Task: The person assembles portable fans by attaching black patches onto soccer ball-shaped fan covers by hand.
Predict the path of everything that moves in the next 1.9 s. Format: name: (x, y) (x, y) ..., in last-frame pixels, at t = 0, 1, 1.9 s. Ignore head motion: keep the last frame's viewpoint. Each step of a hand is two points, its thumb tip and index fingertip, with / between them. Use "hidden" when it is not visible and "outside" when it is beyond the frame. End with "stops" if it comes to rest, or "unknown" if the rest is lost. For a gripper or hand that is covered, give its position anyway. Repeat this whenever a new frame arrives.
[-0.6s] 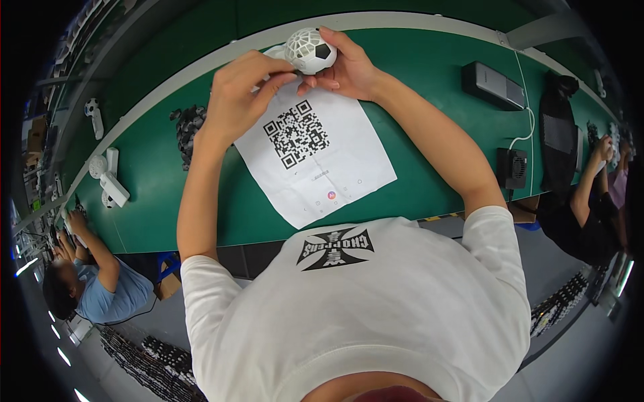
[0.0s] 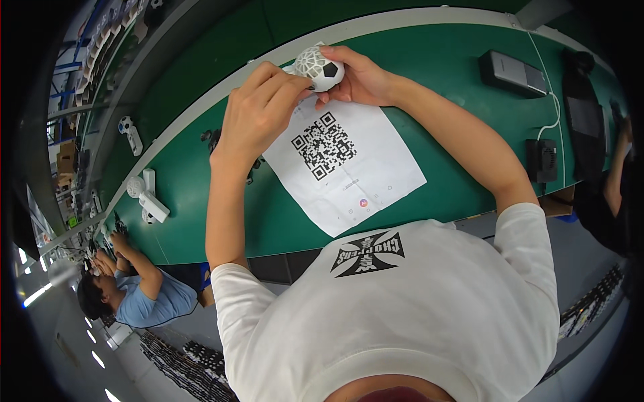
white soccer ball-shaped portable fan: (317, 68) (321, 65) (353, 80)
left hand: (304, 91)/(307, 80) (303, 82)/(310, 58) (342, 94)/(335, 89)
right hand: (320, 46)/(308, 74) (320, 46)/(301, 72) (364, 100)/(346, 35)

